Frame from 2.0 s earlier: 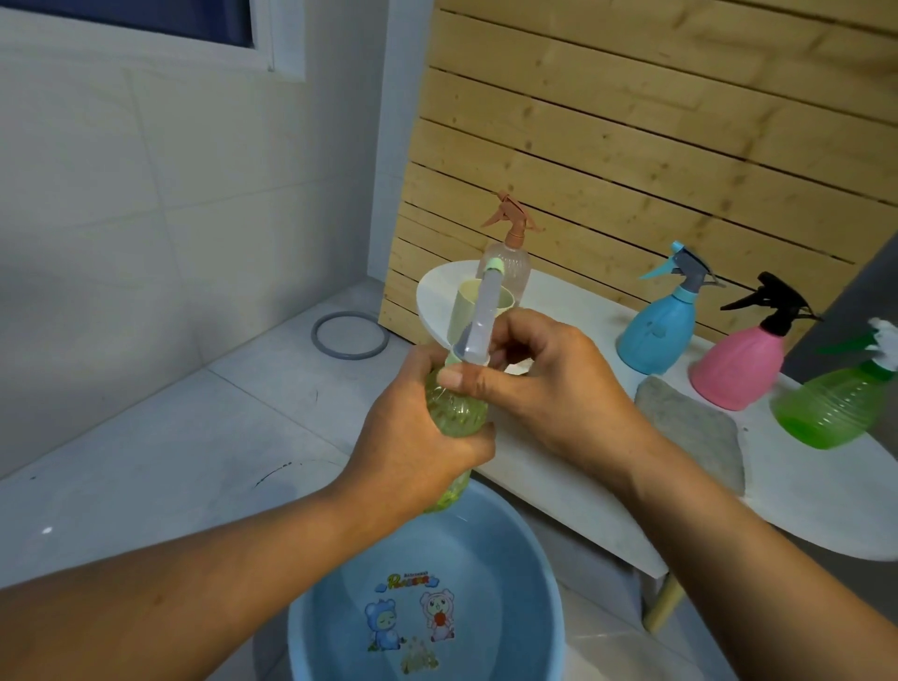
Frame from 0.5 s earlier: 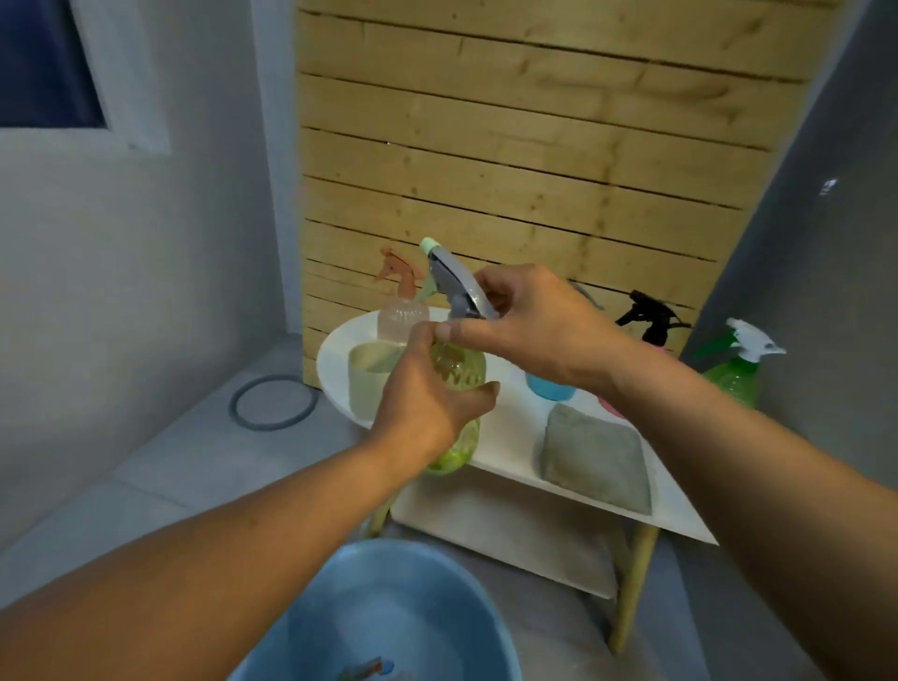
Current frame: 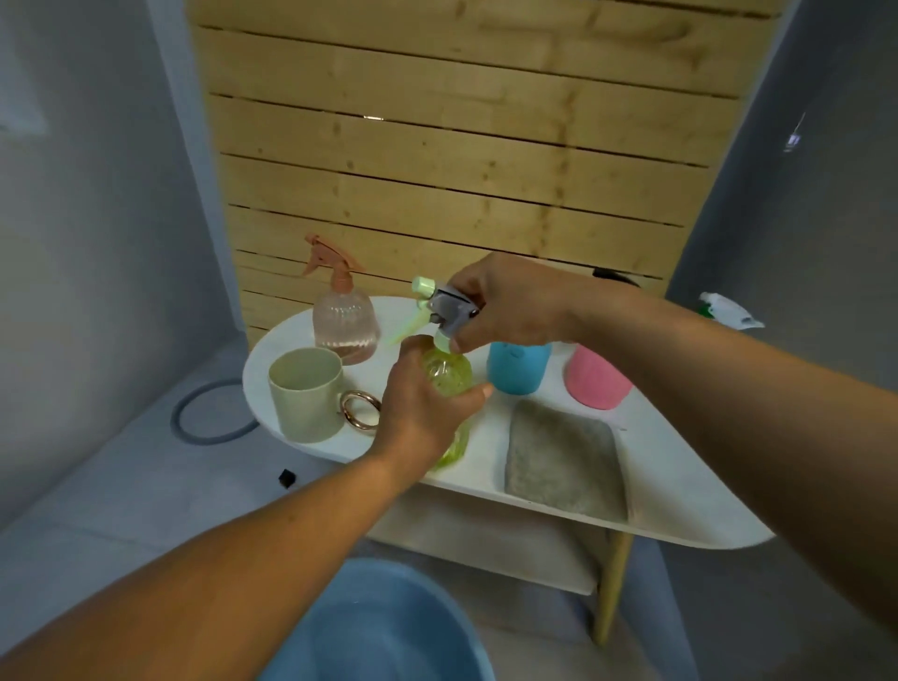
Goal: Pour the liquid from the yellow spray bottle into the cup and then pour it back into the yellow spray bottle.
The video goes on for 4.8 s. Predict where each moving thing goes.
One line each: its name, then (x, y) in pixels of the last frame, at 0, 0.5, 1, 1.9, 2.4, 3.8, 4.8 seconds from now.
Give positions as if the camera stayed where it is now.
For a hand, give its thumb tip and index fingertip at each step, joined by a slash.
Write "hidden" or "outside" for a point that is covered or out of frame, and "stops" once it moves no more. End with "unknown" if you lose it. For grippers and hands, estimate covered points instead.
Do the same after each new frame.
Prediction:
yellow spray bottle: (448, 379) (439, 384) (451, 379) (458, 375) (461, 372) (467, 372) (423, 309)
left hand: (493, 386)/(447, 350) (472, 406)/(446, 356) (496, 405)/(434, 363) (492, 397)/(447, 350) (494, 397)/(442, 349) (499, 402)/(450, 353) (451, 437)/(444, 401)
right hand: (450, 344)/(450, 327) (445, 343)/(439, 322) (432, 340)/(472, 322) (433, 341)/(476, 326) (434, 340)/(482, 325) (454, 330)/(491, 311) (425, 250)/(435, 260)

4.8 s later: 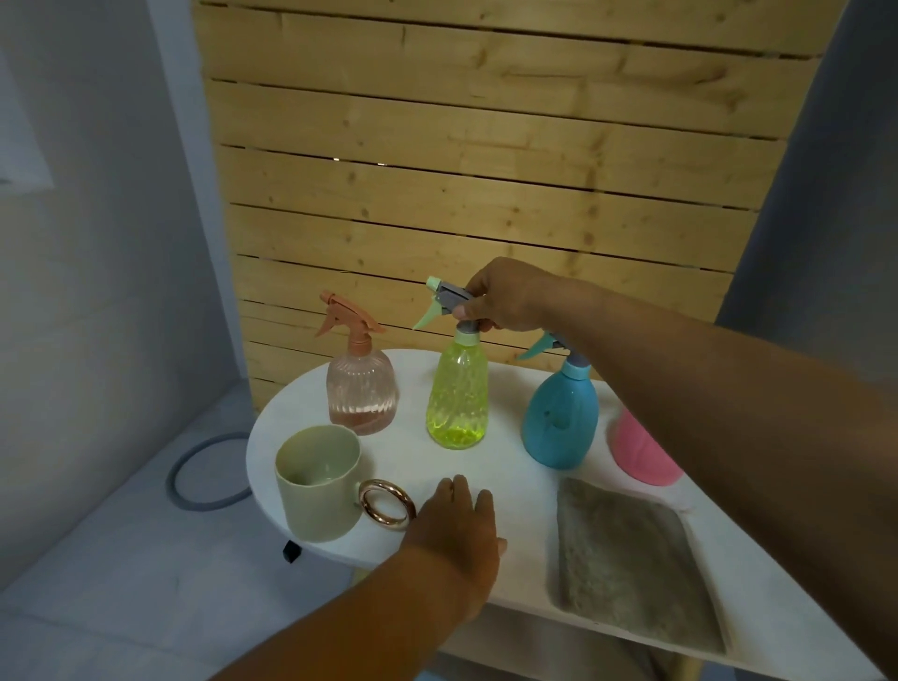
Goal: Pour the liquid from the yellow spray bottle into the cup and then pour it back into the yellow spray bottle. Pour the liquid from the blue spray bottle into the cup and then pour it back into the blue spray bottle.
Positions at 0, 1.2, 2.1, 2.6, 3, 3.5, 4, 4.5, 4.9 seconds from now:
blue spray bottle body: (560, 417) (560, 417) (523, 384) outside outside outside outside outside outside
blue and grey spray head: (561, 344) (561, 344) (581, 220) (470, 620) outside (502, 664) (485, 660) (468, 661) (500, 620)
left hand: (490, 530)/(477, 480) (485, 520)/(470, 476) (544, 500)/(479, 374) outside outside outside outside outside outside
right hand: (455, 310)/(465, 319) (507, 317)/(532, 283) (563, 279)/(582, 271) outside outside outside outside outside (441, 664)/(450, 643)

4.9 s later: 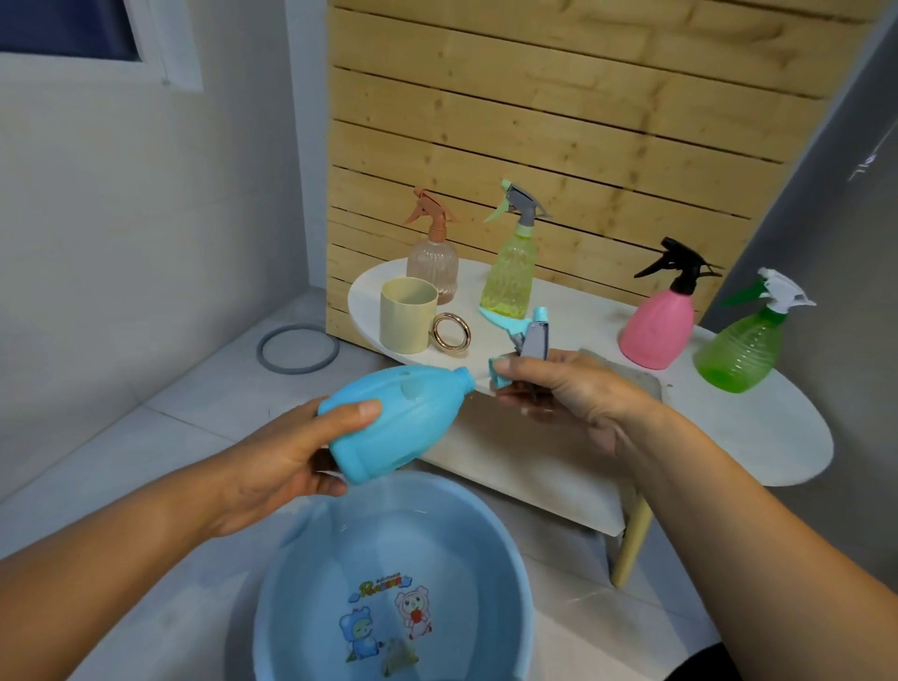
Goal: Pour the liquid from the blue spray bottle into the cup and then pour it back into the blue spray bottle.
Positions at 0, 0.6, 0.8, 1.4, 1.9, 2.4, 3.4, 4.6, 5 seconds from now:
blue spray bottle body: (396, 418) (379, 377) (377, 371) (357, 382) (361, 392) (360, 467) (339, 537) (368, 476) (361, 474)
blue and grey spray head: (529, 344) (576, 346) (571, 358) (551, 363) (533, 369) stops
cream cup with gold ring handle: (407, 313) (407, 313) (407, 313) (407, 313) (398, 289) (373, 389) (425, 575) (438, 400) (418, 414)
left hand: (379, 408)/(394, 401) (355, 389)/(379, 384) (371, 399)/(390, 392) (367, 422)/(364, 382) (383, 431)/(360, 371) (381, 531)/(345, 425) (361, 579)/(333, 506) (378, 530)/(375, 430) (370, 525)/(366, 429)
right hand: (493, 367)/(497, 367) (553, 355)/(554, 369) (553, 364)/(555, 379) (481, 304)/(488, 322) (445, 280)/(443, 300) (417, 374)/(435, 408) (438, 585)/(423, 577) (484, 376)/(534, 417) (459, 385)/(509, 411)

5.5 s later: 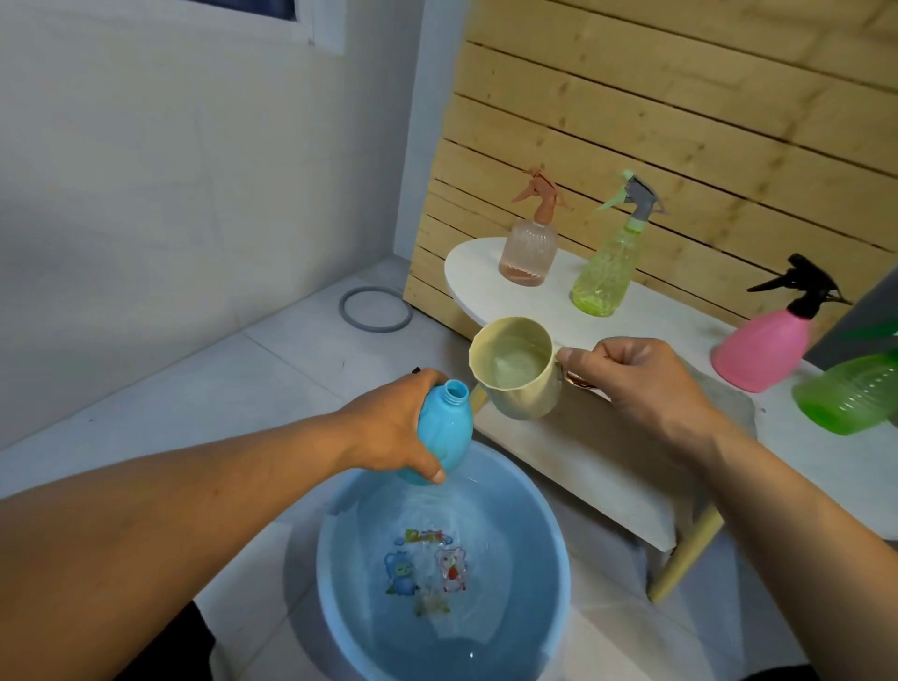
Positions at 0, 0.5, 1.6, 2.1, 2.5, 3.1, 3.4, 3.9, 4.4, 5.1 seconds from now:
right hand: (559, 347)/(609, 380) (546, 354)/(600, 389) (541, 353)/(584, 386) (541, 354)/(585, 386) (543, 353)/(579, 383) (544, 353)/(582, 383) (542, 353)/(583, 386) (541, 353)/(574, 380) (539, 353)/(581, 384) (538, 355)/(583, 386)

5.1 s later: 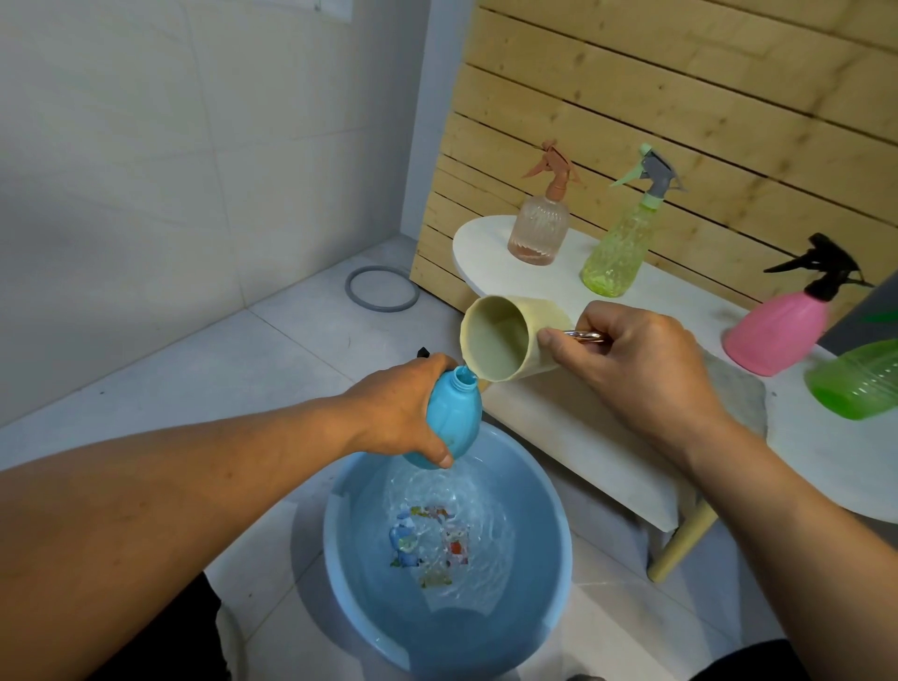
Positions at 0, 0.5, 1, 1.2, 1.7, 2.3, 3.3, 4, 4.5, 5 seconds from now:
blue spray bottle body: (453, 414) (453, 414) (453, 415) (454, 416) (453, 415) (454, 411) (463, 379) (470, 390) (453, 383) (427, 386)
cream cup with gold ring handle: (509, 337) (509, 336) (508, 333) (508, 330) (508, 324) (504, 315) (490, 449) (483, 508) (462, 506) (484, 425)
left hand: (453, 463)/(460, 371) (455, 463)/(460, 372) (455, 464)/(460, 374) (455, 465)/(459, 374) (456, 462)/(460, 371) (458, 460)/(462, 370) (481, 423)/(463, 343) (486, 437)/(474, 358) (468, 430)/(457, 350) (441, 431)/(434, 347)
right hand: (548, 330)/(593, 362) (546, 331)/(596, 361) (548, 333)/(598, 359) (546, 334)/(593, 359) (544, 331)/(596, 355) (534, 331)/(575, 355) (514, 440)/(522, 454) (499, 519)/(491, 513) (491, 503)/(496, 526) (516, 425)/(544, 449)

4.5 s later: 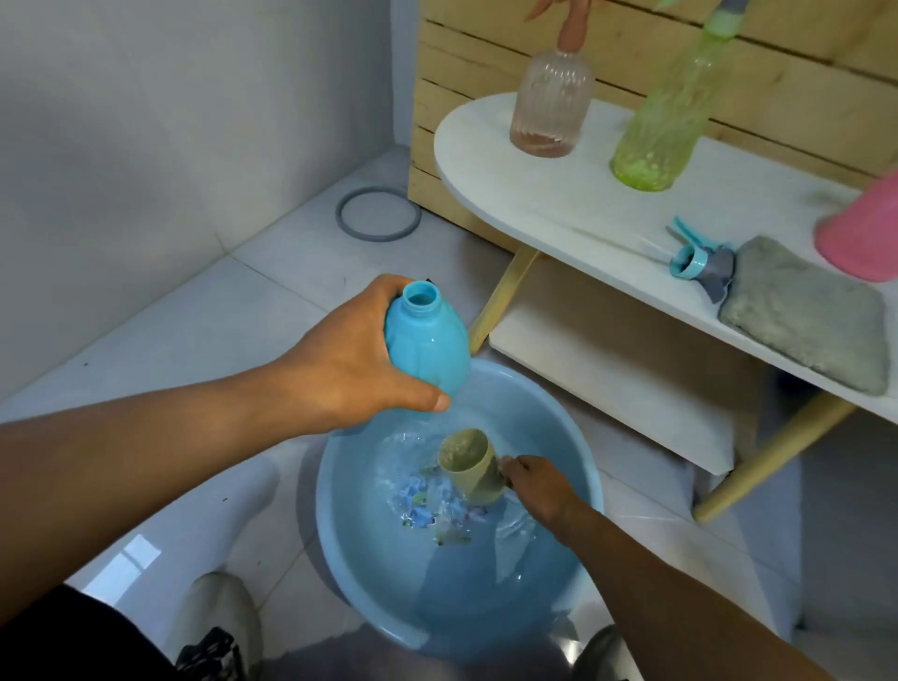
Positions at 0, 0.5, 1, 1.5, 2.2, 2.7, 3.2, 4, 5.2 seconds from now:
blue spray bottle body: (427, 341) (384, 351) (414, 360) (430, 365) (424, 361) (423, 361) (421, 361) (422, 362) (424, 368)
cream cup with gold ring handle: (471, 466) (476, 390) (514, 235) (512, 199) (490, 237) (489, 242) (488, 239) (495, 234) (487, 228)
left hand: (450, 403)/(430, 294) (409, 412)/(390, 295) (441, 431)/(425, 303) (460, 431)/(448, 294) (453, 424)/(433, 290) (448, 425)/(426, 289) (449, 427)/(426, 288) (448, 426)/(428, 292) (450, 434)/(434, 296)
right hand: (506, 461)/(512, 487) (520, 387)/(559, 416) (606, 211)/(702, 274) (614, 157)/(673, 245) (579, 188)/(657, 260) (574, 194)/(652, 275) (571, 191)/(646, 271) (582, 186)/(641, 250) (571, 187)/(659, 268)

